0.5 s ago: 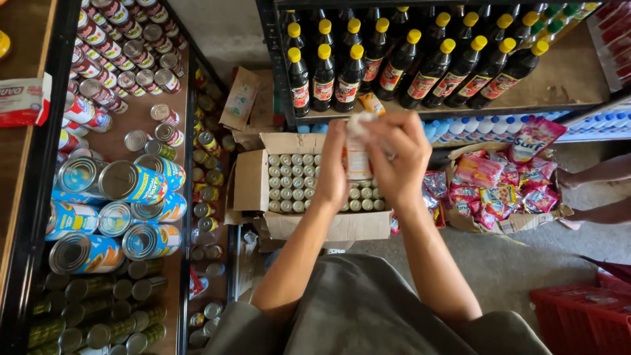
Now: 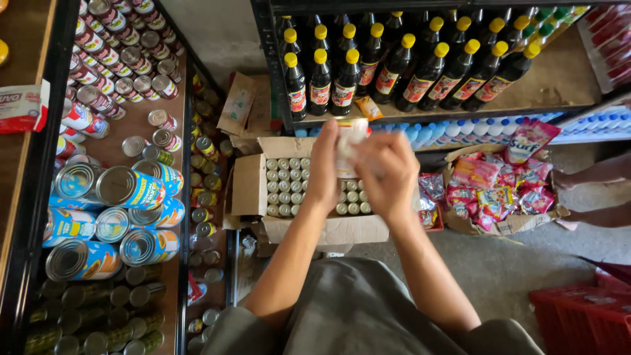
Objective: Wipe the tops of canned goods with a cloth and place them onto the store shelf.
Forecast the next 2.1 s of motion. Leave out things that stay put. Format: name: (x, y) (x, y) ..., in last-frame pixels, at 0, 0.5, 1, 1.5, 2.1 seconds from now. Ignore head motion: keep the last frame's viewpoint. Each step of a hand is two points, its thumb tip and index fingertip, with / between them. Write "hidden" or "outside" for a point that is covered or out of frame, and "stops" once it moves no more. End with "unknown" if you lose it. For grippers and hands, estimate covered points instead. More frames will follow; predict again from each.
small white cloth: (350, 150) (347, 164) (346, 171) (353, 138) (359, 133)
right hand: (351, 155)/(356, 153) (346, 171)/(346, 161) (343, 175)/(341, 166) (354, 155)/(358, 157) (358, 147)/(360, 140)

